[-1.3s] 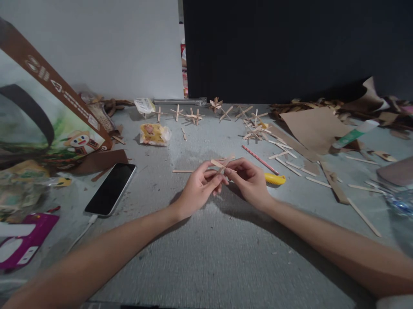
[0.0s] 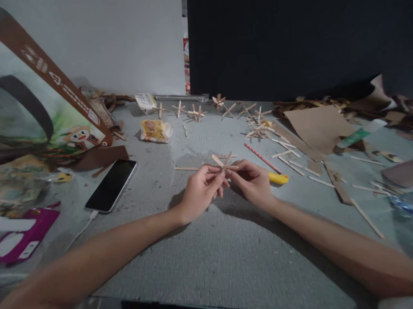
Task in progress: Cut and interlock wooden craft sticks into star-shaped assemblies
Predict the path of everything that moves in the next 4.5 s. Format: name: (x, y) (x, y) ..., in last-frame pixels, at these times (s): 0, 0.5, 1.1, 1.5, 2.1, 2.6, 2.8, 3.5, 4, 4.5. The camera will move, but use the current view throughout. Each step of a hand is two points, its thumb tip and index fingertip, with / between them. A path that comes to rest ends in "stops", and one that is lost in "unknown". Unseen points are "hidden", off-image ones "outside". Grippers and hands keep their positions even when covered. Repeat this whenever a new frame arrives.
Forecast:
left hand: (228, 172)/(222, 175) (237, 179)/(220, 168) (236, 182)/(221, 166) (236, 185)/(222, 167) (235, 185)/(224, 169) (221, 168)/(215, 154) (222, 168)/(220, 165) (219, 167)/(218, 168) (220, 169)/(220, 169) (221, 170)/(220, 171)
right hand: (227, 171)/(230, 176) (226, 171)/(225, 173) (226, 170)/(224, 168) (224, 173)/(222, 173) (224, 176)/(223, 176) (230, 167)/(228, 169) (230, 169)/(225, 169) (222, 187)/(222, 167) (220, 193)/(223, 173) (222, 192)/(224, 171)

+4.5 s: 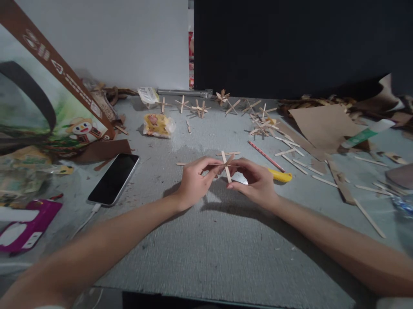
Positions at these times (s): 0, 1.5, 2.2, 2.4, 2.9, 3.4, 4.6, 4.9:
left hand: (225, 166)/(224, 167) (230, 162)/(224, 179) (215, 153)/(214, 178) (216, 155)/(215, 179) (221, 153)/(227, 173) (233, 167)/(231, 173) (235, 168)/(233, 175) (234, 168)/(231, 171)
right hand: (226, 188)/(227, 167) (232, 171)/(231, 175) (233, 168)/(228, 164) (231, 169)/(227, 169) (235, 165)/(232, 164) (241, 168)/(237, 162) (237, 173)/(239, 174) (236, 173)/(236, 173)

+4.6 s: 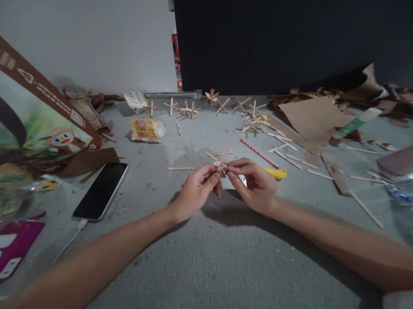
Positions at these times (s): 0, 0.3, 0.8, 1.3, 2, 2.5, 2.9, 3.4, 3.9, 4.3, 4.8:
left hand: (226, 171)/(226, 178) (225, 171)/(223, 174) (224, 169)/(221, 173) (212, 168)/(217, 181) (216, 172)/(220, 178) (218, 170)/(217, 184) (219, 168)/(214, 184) (208, 161)/(207, 170) (215, 166)/(210, 183) (218, 167)/(215, 180) (216, 164)/(215, 165)
right hand: (229, 175)/(230, 177) (228, 175)/(228, 176) (225, 175)/(226, 176) (223, 175)/(224, 178) (223, 173)/(220, 172) (223, 173)/(225, 177) (222, 172)/(226, 178) (221, 166)/(223, 172) (236, 165)/(229, 160) (225, 169)/(225, 171) (226, 166)/(225, 172)

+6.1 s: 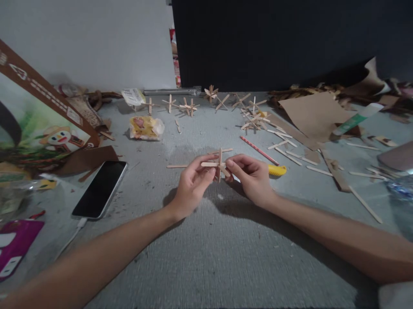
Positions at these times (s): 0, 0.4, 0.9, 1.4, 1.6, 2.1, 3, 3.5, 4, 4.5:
wooden craft stick star: (220, 165) (217, 162) (219, 168) (221, 168) (222, 165) (222, 164) (220, 160) (218, 156) (221, 150) (212, 116)
left hand: (219, 168)/(219, 159) (220, 167)/(217, 159) (221, 171)/(220, 165) (223, 176)/(219, 156) (232, 185)/(219, 159) (229, 183)/(219, 163) (225, 175)/(210, 152) (218, 167)/(212, 167) (201, 154)/(201, 164) (198, 157)/(198, 161)
right hand: (227, 162)/(225, 169) (225, 168)/(226, 158) (222, 173)/(223, 170) (224, 167)/(224, 175) (225, 164)/(224, 172) (223, 165)/(222, 171) (225, 161)/(222, 168) (223, 160)/(220, 163) (225, 149)/(229, 160) (208, 111)/(213, 122)

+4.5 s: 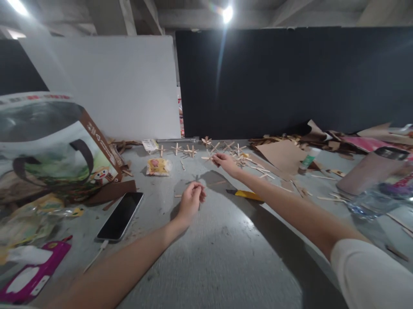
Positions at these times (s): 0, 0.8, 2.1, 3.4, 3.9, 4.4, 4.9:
left hand: (203, 185)/(202, 190) (212, 170)/(222, 179) (192, 177)/(196, 179) (217, 178)/(217, 185) (220, 178)/(220, 187) (215, 181)/(215, 185) (215, 179)/(213, 183)
right hand: (208, 155)/(213, 162) (224, 182)/(212, 172) unknown

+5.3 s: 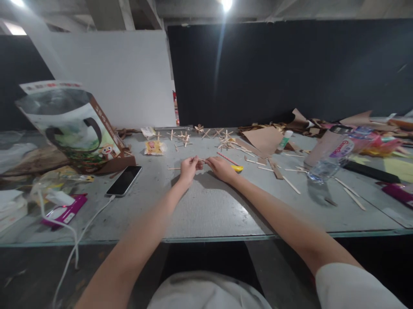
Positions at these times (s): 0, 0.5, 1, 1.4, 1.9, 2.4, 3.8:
flat wooden craft stick: (202, 160) (201, 160) (201, 160) (201, 159) (209, 157) (221, 152) hidden
left hand: (200, 154)/(200, 162) (193, 151)/(196, 160) (191, 151)/(195, 160) (190, 150)/(192, 158) (180, 151)/(184, 158) (184, 152)/(187, 159) (185, 156)/(189, 158)
right hand: (206, 163)/(205, 166) (208, 161)/(207, 164) (208, 161)/(208, 166) (208, 159)/(209, 165) (212, 157)/(213, 165) (224, 148)/(219, 154) (243, 155)/(241, 153)

